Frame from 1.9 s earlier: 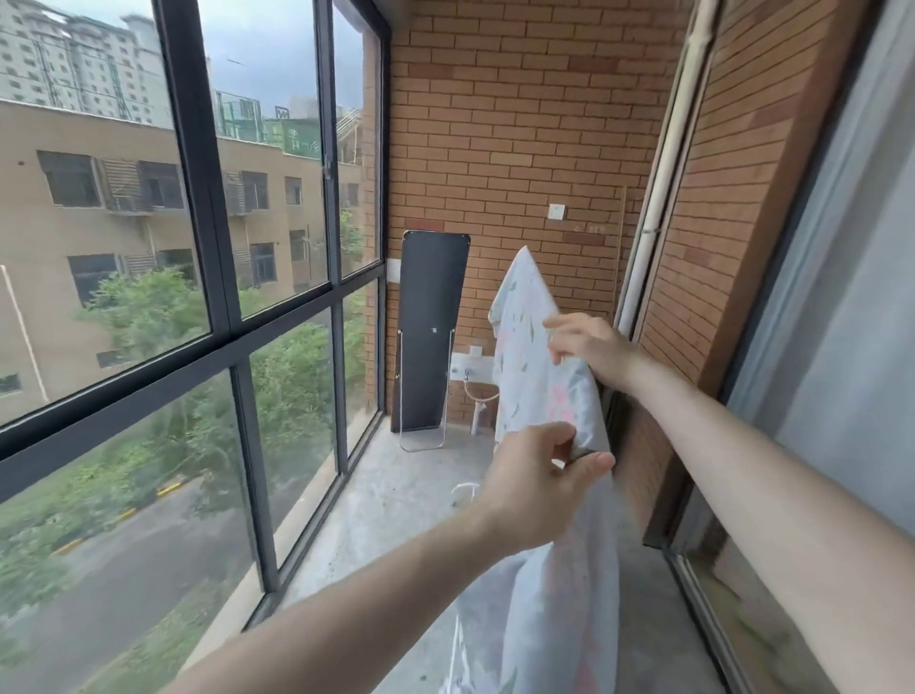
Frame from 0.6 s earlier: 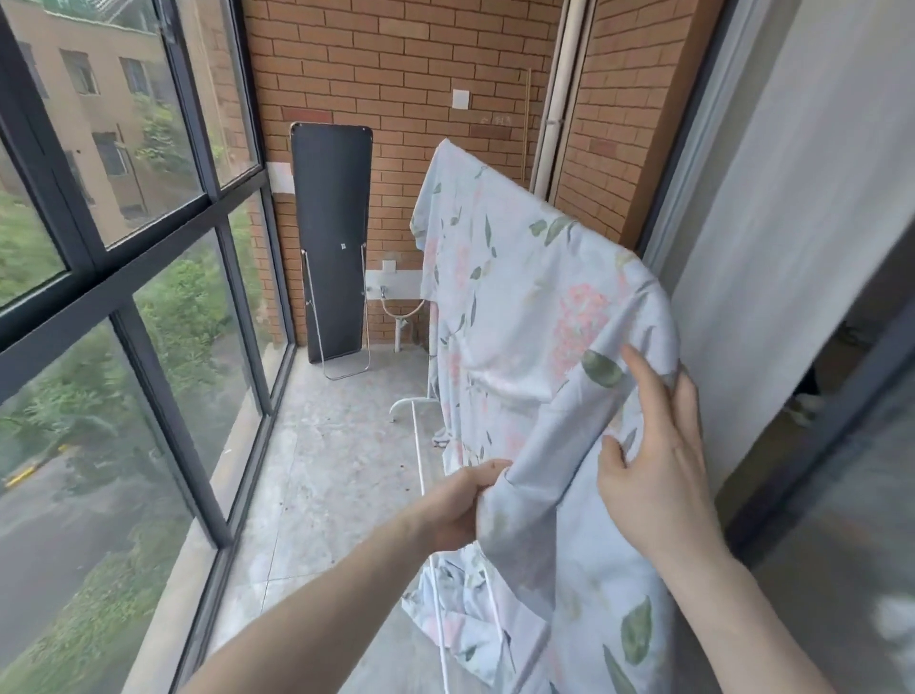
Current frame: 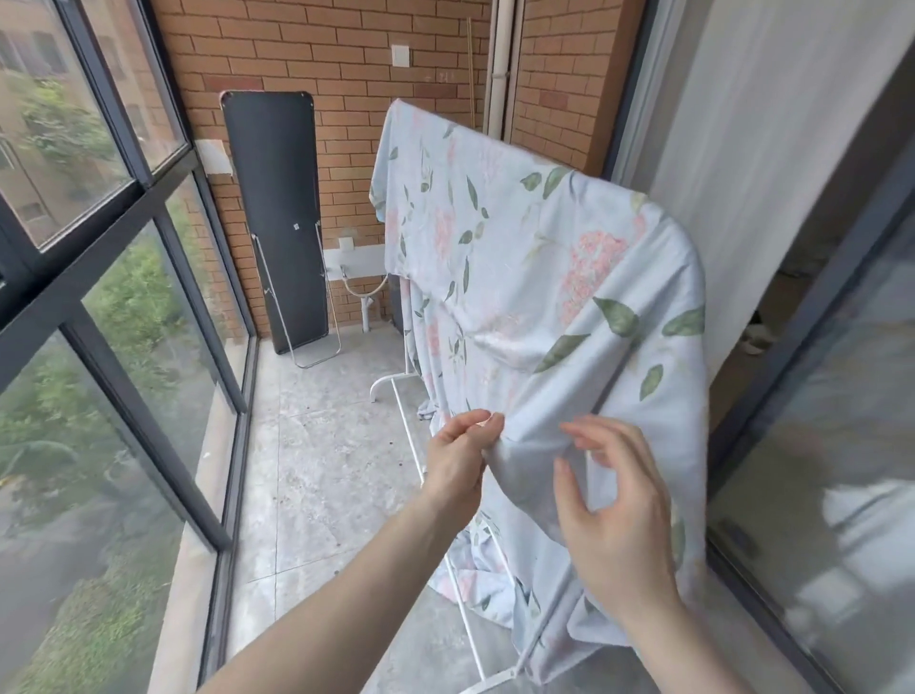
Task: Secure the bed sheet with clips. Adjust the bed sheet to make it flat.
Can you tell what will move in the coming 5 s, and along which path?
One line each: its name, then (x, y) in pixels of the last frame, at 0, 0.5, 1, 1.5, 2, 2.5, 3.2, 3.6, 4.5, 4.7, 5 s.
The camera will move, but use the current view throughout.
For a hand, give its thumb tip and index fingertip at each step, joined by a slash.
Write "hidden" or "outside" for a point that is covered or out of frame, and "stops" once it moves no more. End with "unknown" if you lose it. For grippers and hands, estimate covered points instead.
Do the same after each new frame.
light blue floral bed sheet: (536, 343) (538, 353) (540, 356) (563, 366) (550, 357) (547, 333) (547, 325) (517, 313) (517, 299) (513, 295) (512, 308)
left hand: (508, 421)/(497, 420) (471, 501)/(469, 492) (486, 467)/(477, 460) (538, 480)/(536, 477) (506, 490)/(500, 496) (518, 376)/(511, 387) (495, 343)/(498, 354) (444, 347)/(451, 355) (430, 344)/(423, 357) (430, 342)/(423, 353) (427, 346)/(422, 349)
right hand: (568, 460)/(568, 428) (467, 477)/(491, 476) (558, 487)/(566, 519) (547, 538)/(560, 557) (511, 593)/(551, 637) (482, 459)/(497, 415) (502, 440)/(549, 461) (494, 420)/(516, 449) (517, 426)/(524, 432) (507, 436)/(508, 430) (503, 490)/(489, 488)

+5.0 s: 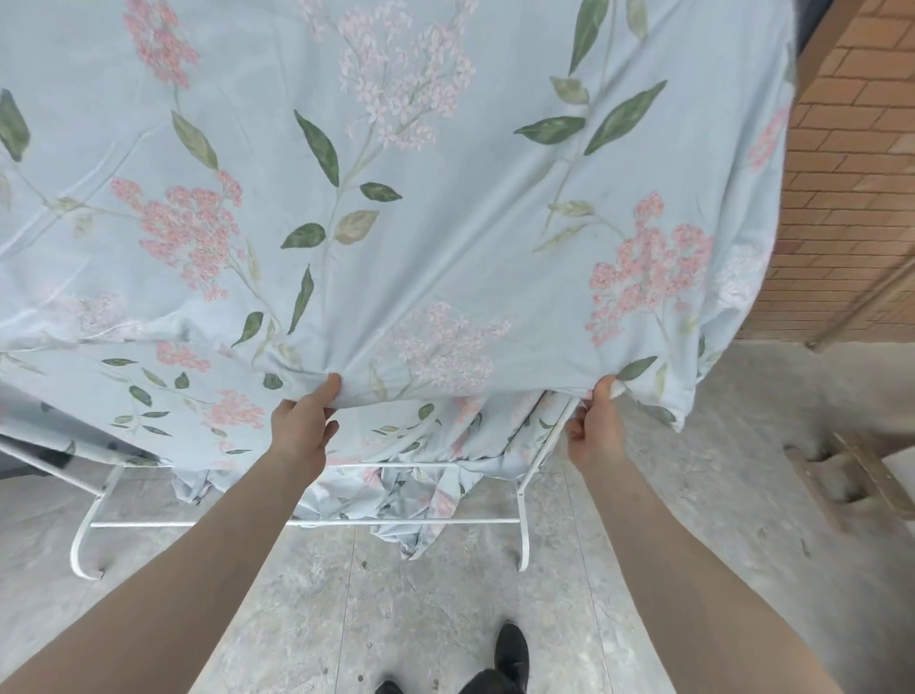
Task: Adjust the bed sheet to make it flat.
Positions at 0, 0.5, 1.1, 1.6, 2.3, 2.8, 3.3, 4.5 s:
light blue floral bed sheet: (379, 236) (397, 235) (396, 291) (392, 324) (337, 288) (213, 228) (139, 248) (21, 210)
left hand: (340, 374)/(327, 387) (346, 409)/(334, 424) (346, 443)/(332, 455) (348, 464)/(334, 475) (339, 487)/(341, 493) (122, 439)/(121, 442) outside outside
right hand: (603, 373)/(588, 387) (576, 414)/(568, 432) (542, 461)/(534, 479) (531, 495)/(529, 515) (460, 466)/(479, 450) (247, 413)/(260, 396) (99, 404)/(136, 402) (22, 336)/(63, 355)

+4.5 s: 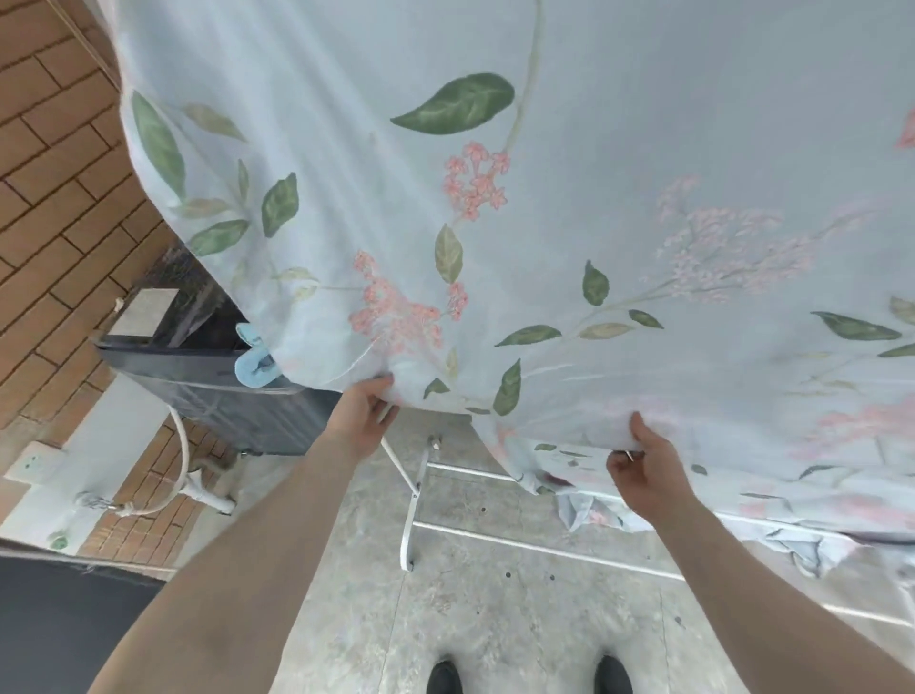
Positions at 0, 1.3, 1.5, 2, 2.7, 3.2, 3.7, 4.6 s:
light blue floral bed sheet: (600, 243) (582, 322) (578, 332) (601, 326) (763, 323) (717, 312) (605, 275) (549, 265)
white metal drying rack: (615, 564) (615, 564) (615, 564) (615, 564) (615, 564) (615, 564) (300, 300) (374, 422)
left hand: (395, 383)/(394, 377) (406, 458)/(386, 468) (418, 465)/(402, 479) (427, 485)/(416, 497) outside outside outside outside
right hand: (624, 406)/(632, 424) (600, 505)/(598, 527) (605, 510)/(601, 534) (608, 534)/(615, 552) (673, 6)/outside outside outside outside

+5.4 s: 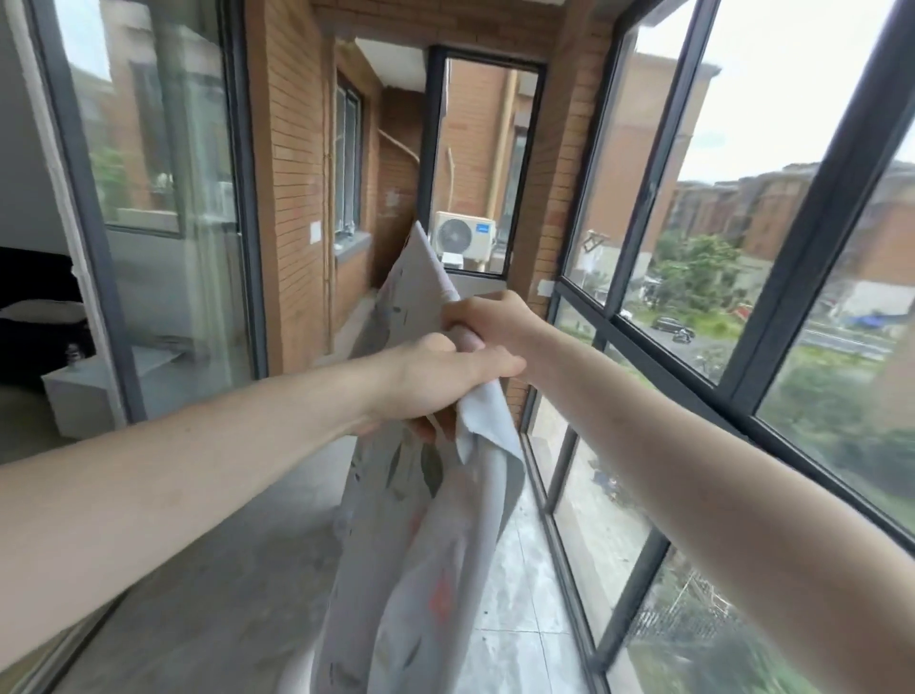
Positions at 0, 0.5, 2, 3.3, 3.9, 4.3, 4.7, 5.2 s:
light blue floral bed sheet: (422, 486) (464, 448) (400, 428) (398, 294) (390, 282) (387, 280) (390, 272) (387, 262)
white metal drying rack: (571, 566) (629, 567) (448, 408) stops
left hand: (531, 356)/(488, 403) (483, 317)/(479, 323) (438, 308)/(485, 276) (356, 240)/(372, 230) (388, 244)/(402, 234) (408, 258)/(412, 257) (416, 251)/(415, 258) (425, 246)/(419, 250)
right hand: (451, 325)/(459, 326) (533, 353)/(521, 318) (533, 299)/(554, 336) (405, 237)/(422, 225) (420, 224)/(428, 237) (424, 220)/(420, 240) (428, 225)/(422, 239) (424, 220)/(417, 230)

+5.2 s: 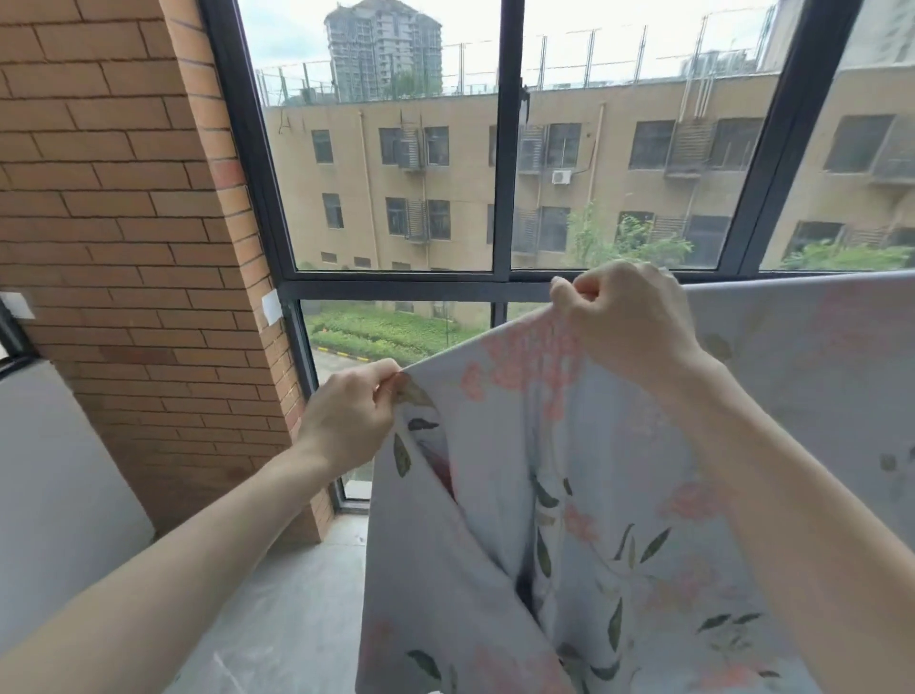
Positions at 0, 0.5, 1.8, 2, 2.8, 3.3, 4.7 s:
light blue floral bed sheet: (658, 508) (619, 523) (532, 413) (543, 403) (594, 338) (755, 502) (734, 693)
left hand: (403, 378)/(405, 403) (448, 394)/(470, 377) (517, 384)/(529, 386) (532, 365)/(542, 365) (628, 409)/(642, 412) (625, 454)/(641, 462) (670, 618)/(664, 617)
right hand: (563, 278)/(601, 324) (575, 295)/(604, 320) (590, 302)/(581, 277) (572, 322)/(620, 261) (531, 384)/(556, 354) (571, 489)/(597, 531) (510, 624)/(513, 603)

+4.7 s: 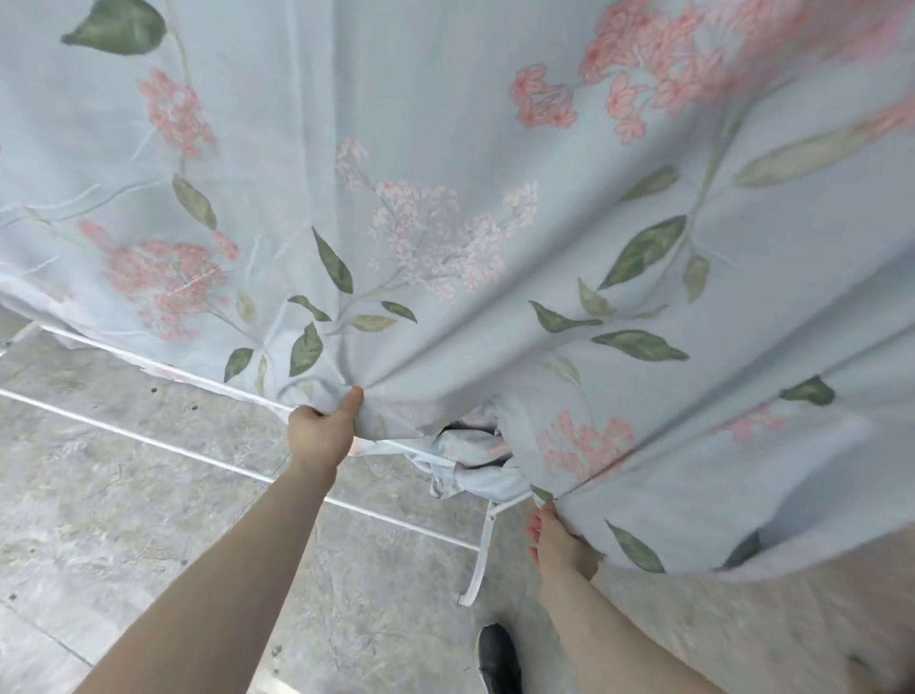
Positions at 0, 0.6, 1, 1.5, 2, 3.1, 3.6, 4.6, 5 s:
light blue floral bed sheet: (443, 243) (430, 299) (440, 353) (427, 369) (389, 247) (389, 247) (67, 158) (53, 183) (77, 191)
left hand: (356, 388)/(348, 406) (347, 405)/(333, 422) (347, 439)/(340, 456) (347, 459)/(335, 479) (283, 477)/(259, 478) outside outside outside outside
right hand: (543, 504)/(533, 524) (517, 511)/(518, 529) (501, 539)/(500, 555) (506, 555)/(503, 568) (376, 502)/(393, 484) (24, 322)/(75, 334) (27, 305)/(54, 350) (54, 347)/(28, 345) (82, 368)/(60, 368)

